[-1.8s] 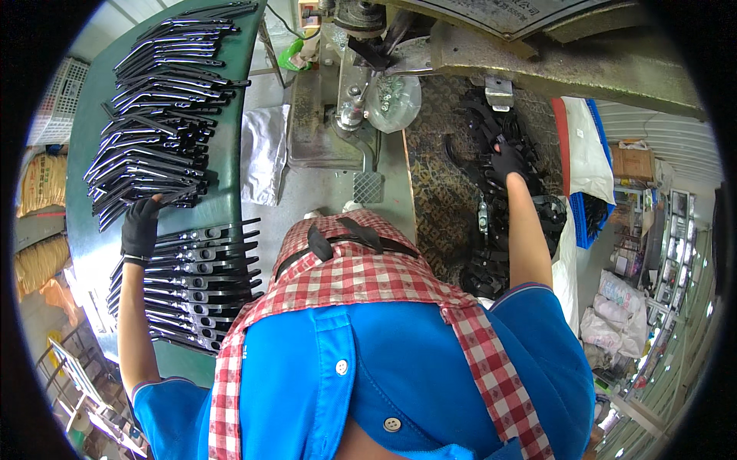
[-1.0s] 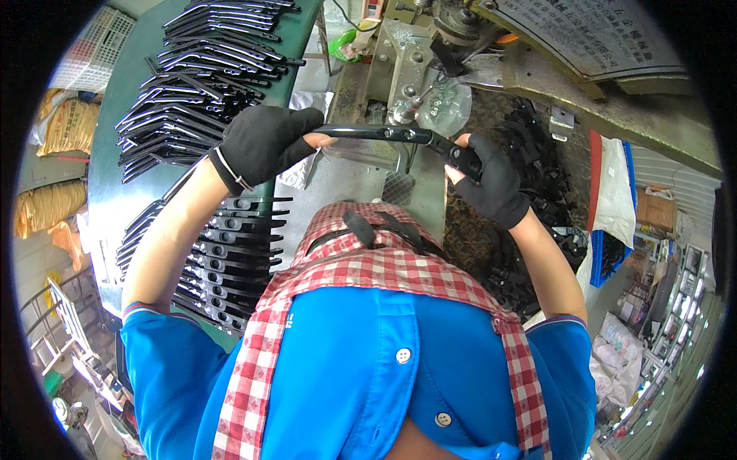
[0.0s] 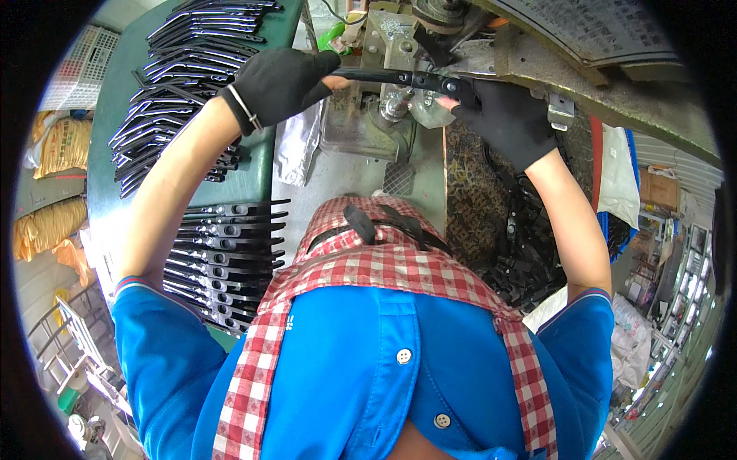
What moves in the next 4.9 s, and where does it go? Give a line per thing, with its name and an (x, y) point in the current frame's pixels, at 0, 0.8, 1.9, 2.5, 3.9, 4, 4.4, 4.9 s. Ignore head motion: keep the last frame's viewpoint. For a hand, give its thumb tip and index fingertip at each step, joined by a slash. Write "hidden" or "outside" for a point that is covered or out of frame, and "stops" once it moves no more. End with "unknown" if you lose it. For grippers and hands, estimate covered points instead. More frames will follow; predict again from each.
bent black metal tube: (294, 77) (283, 68) (207, 155) (168, 219) (191, 217) stops
black lever bracket: (456, 89) (443, 93) (385, 124) (260, 206) (250, 210) stops
bent black metal tube: hidden hidden hidden hidden (222, 141) (239, 134) (293, 132) (302, 136)
black lever bracket: hidden hidden hidden hidden (541, 140) (540, 132) (455, 146) (436, 139)
left hand: (340, 85)/(323, 72) (351, 79)/(353, 63) (267, 146)/(280, 127) (190, 201)/(186, 197) (249, 141)/(252, 120) (275, 135)/(275, 115) (341, 137)/(338, 117) (352, 146)/(333, 133)
right hand: (438, 109)/(460, 86) (425, 128)/(439, 109) (428, 93)/(438, 91) (452, 70)/(448, 71) (532, 141)/(539, 141) (536, 135)/(535, 133) (461, 138)/(453, 145) (438, 135)/(453, 142)

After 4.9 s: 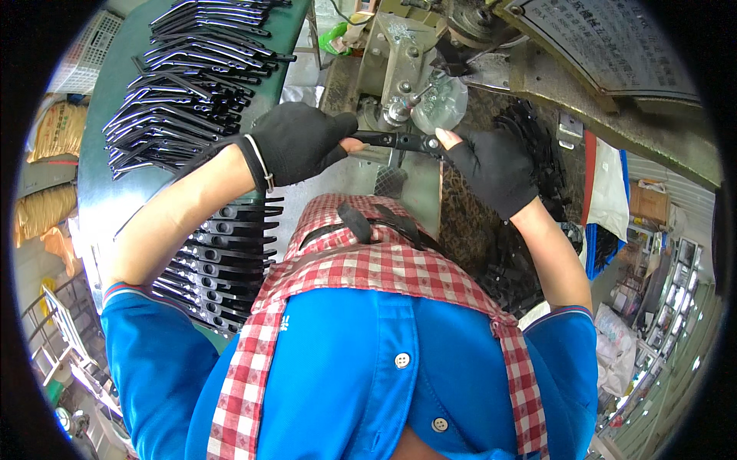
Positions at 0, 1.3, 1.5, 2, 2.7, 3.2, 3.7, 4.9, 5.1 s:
bent black metal tube: (305, 135) (315, 53) (314, 61) (332, 54) (316, 54) (288, 64) (287, 66) (185, 211) (185, 211)
black lever bracket: (439, 146) (465, 91) (465, 95) (466, 100) (460, 97) (462, 112) (474, 102) (245, 205) (245, 205)
left hand: (355, 148)/(336, 133) (394, 68)/(382, 56) (394, 75)/(379, 59) (394, 73)/(377, 58) (371, 72)/(374, 56) (347, 76)/(348, 63) (364, 84)/(375, 60) (185, 191)/(192, 173) (183, 179)/(190, 166)
right hand: (441, 143)/(454, 150) (467, 81)/(476, 97) (465, 80)/(477, 101) (462, 84)/(470, 104) (456, 84)/(472, 106) (440, 152)/(440, 147) (434, 105)/(438, 99) (430, 77)/(433, 77) (432, 85)/(436, 80)

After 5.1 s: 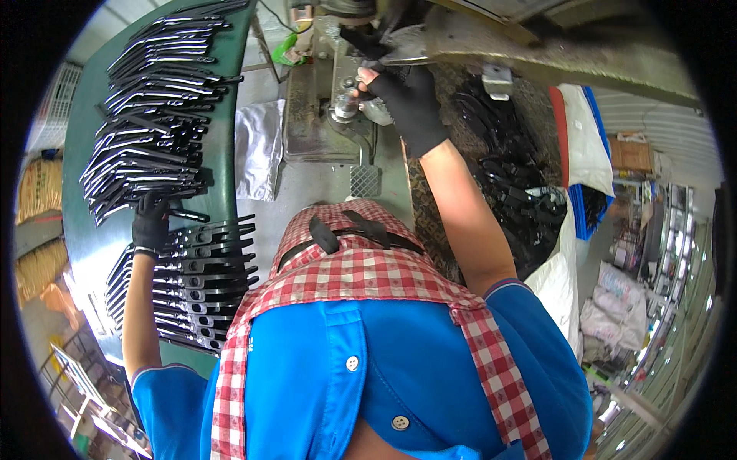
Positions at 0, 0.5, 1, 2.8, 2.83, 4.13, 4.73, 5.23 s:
bent black metal tube: hidden (153, 176) (245, 149) (244, 87) (243, 87) (148, 230) (163, 226) (163, 226)
black lever bracket: hidden (475, 134) (437, 120) (411, 95) (410, 95) (217, 215) stops
left hand: (161, 214)/(165, 201) (160, 181)/(165, 160) (303, 148)/(294, 132) (299, 93)/(304, 74) (299, 94)/(303, 75) (168, 227)/(167, 214) (152, 216)/(151, 199) (166, 187)/(169, 165)
right hand: (370, 76)/(374, 71) (470, 153)/(479, 144) (442, 119)/(440, 107) (399, 111)/(399, 113) (397, 110)/(398, 112) (403, 73)/(406, 69) (378, 74)/(381, 75) (466, 132)/(475, 124)

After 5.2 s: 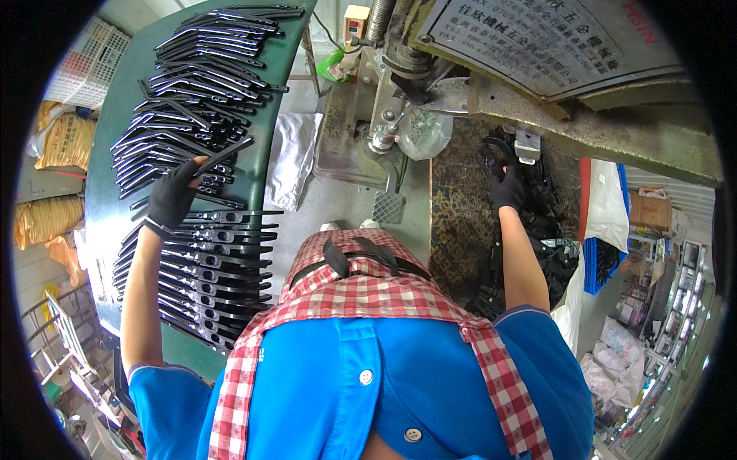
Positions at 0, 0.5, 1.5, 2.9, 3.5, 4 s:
bent black metal tube: (190, 176) (265, 150) (288, 120) (286, 96) (215, 168) (174, 219)
black lever bracket: (499, 161) (450, 178) (448, 131) (435, 136) (356, 157) (255, 221)
left hand: (197, 180)/(203, 160) (303, 160)/(313, 138) (339, 124)/(318, 114) (340, 115)/(336, 101) (264, 169)/(275, 150) (198, 212)/(197, 209)
right hand: (492, 174)/(502, 167) (442, 194)/(449, 167) (422, 147)/(443, 133) (401, 176)/(402, 170) (416, 126)/(422, 123) (441, 105)/(438, 109)

